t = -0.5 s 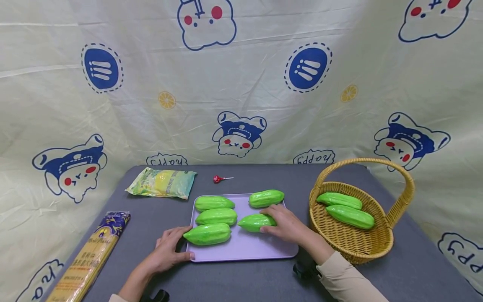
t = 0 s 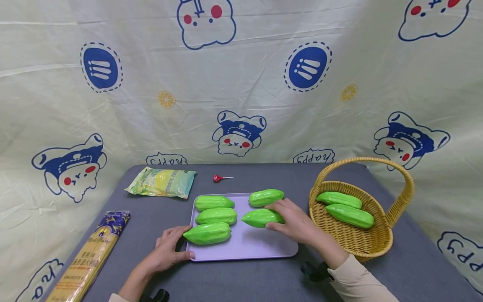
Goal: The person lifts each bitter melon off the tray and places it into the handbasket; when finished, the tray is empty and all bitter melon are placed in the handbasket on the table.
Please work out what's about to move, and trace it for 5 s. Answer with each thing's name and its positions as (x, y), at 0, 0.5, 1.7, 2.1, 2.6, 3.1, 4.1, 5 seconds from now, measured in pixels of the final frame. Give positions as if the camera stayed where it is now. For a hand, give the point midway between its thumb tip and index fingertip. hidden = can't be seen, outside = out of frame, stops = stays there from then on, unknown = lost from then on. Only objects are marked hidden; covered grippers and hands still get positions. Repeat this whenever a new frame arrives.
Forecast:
green bitter melon: (263, 218) (281, 213) (338, 215) (343, 219) (347, 223) stops
right hand: (274, 216) (290, 211) (345, 213) (352, 218) (355, 224) stops

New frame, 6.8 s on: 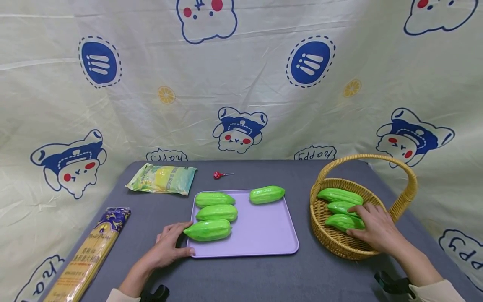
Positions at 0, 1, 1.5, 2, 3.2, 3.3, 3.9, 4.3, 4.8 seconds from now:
right hand: (353, 220) (314, 210) (292, 208) (281, 199) (273, 191) (274, 191) (275, 190) (275, 194) (274, 198)

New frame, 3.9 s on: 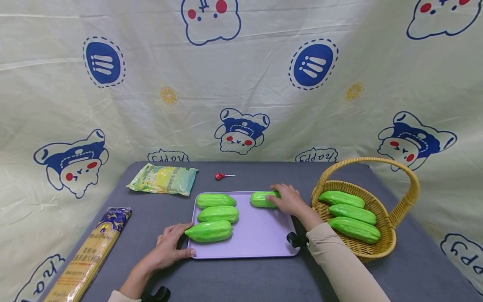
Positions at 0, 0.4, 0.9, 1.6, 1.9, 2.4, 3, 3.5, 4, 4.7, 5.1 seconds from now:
green bitter melon: (267, 200) (267, 201) (267, 203) (267, 202) (275, 201) (298, 205) (333, 215) (344, 223) (345, 231) (347, 237) (347, 237)
right hand: (276, 191) (276, 196) (276, 200) (276, 199) (283, 200) (308, 203) (339, 213) (351, 221) (352, 231) (352, 237) (352, 238)

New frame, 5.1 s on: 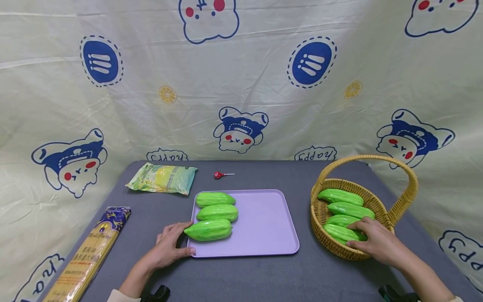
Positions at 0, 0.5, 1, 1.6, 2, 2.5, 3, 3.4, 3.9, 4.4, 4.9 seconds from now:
right hand: (351, 236) (352, 236) (354, 236) (346, 228) (326, 225) (295, 228) (266, 230) (247, 231) (231, 230) (222, 228) (221, 227)

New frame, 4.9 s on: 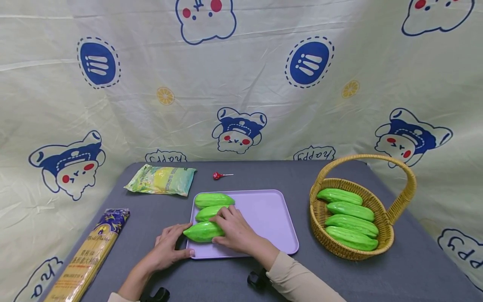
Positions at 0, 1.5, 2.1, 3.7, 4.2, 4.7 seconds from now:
green bitter melon: (207, 232) (238, 221) (273, 215) (338, 213) (338, 210) (333, 209)
right hand: (220, 228) (249, 219) (284, 214) (346, 213) (348, 210) (341, 205)

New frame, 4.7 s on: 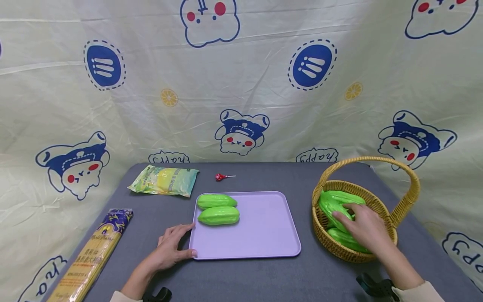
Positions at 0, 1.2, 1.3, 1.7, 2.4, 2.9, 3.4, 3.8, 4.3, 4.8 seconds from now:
green bitter melon: (336, 211) (327, 208) stops
right hand: (344, 207) (334, 207) (334, 207) (333, 208) (335, 209) (336, 209) (334, 208) (318, 211) (296, 219) (272, 222)

